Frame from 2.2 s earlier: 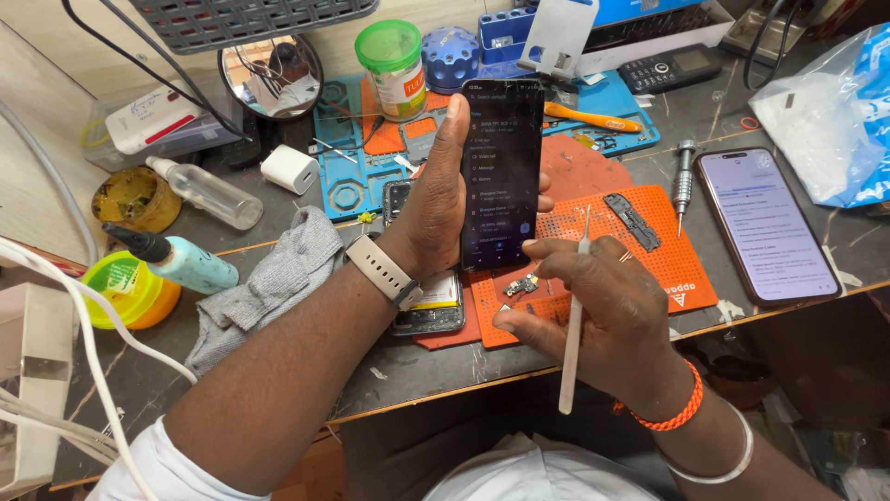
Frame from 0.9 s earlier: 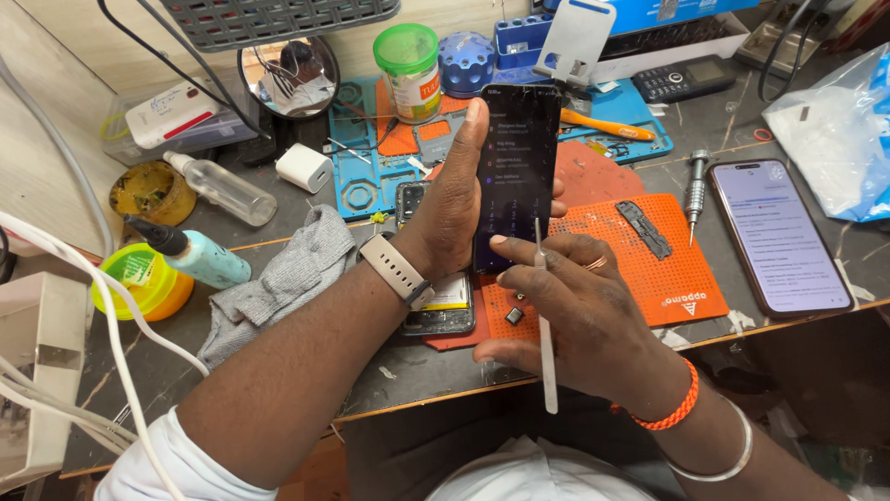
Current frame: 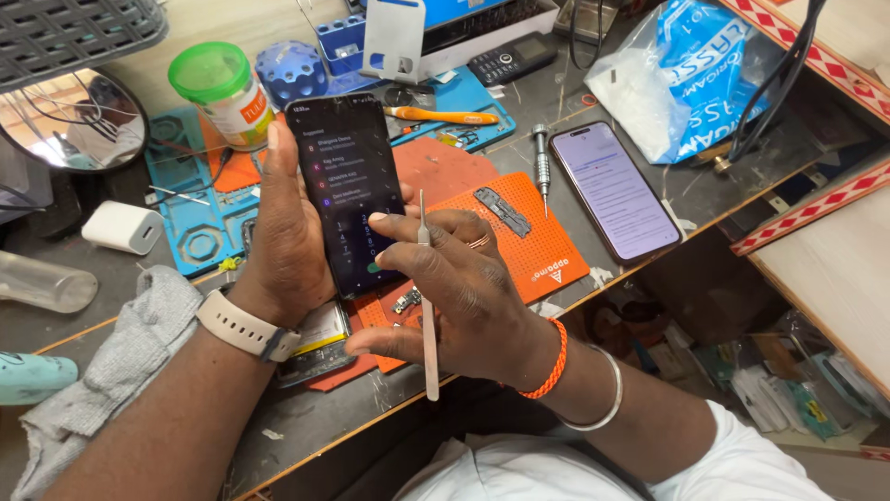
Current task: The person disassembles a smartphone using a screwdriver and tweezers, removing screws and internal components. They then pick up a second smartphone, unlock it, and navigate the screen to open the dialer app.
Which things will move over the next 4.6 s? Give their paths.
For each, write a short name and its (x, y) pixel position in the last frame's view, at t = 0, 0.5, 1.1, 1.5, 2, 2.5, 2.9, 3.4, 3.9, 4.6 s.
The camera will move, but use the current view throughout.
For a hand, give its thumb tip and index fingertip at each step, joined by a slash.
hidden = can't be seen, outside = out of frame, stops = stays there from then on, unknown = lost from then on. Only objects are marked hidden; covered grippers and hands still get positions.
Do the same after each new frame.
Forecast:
metal tweezers: (427, 299) (427, 298) (393, 316) (411, 329) (437, 303) (433, 306) (424, 309) (411, 309) (438, 300) (430, 292)
left hand: (266, 125)/(370, 134) (266, 122)/(369, 141) (266, 128)/(367, 148) (268, 128)/(372, 149) (268, 131)/(373, 156) (270, 131)/(372, 153) stops
right hand: (352, 355)/(385, 262) (351, 352)/(378, 255) (342, 387)/(349, 285) (351, 389)/(369, 304) (361, 328)/(390, 249) (357, 336)/(382, 247) (356, 356)/(378, 277) (348, 371)/(371, 286) (364, 328)/(397, 252) (356, 333)/(387, 239)

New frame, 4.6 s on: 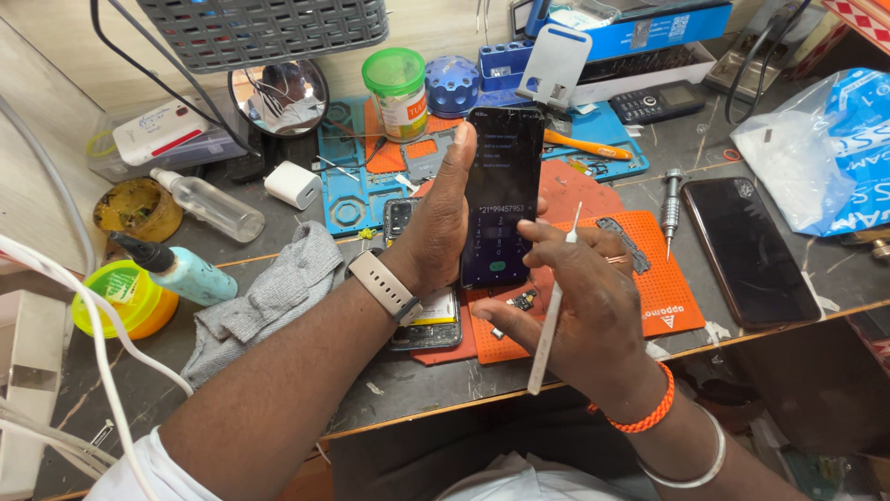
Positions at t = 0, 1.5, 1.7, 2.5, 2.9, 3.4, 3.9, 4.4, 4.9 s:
metal tweezers: (555, 299) (562, 337) (555, 341) (560, 369) stops
right hand: (477, 318)/(528, 241) (488, 353)/(518, 301) (486, 366)/(514, 311) (486, 384)/(516, 333) stops

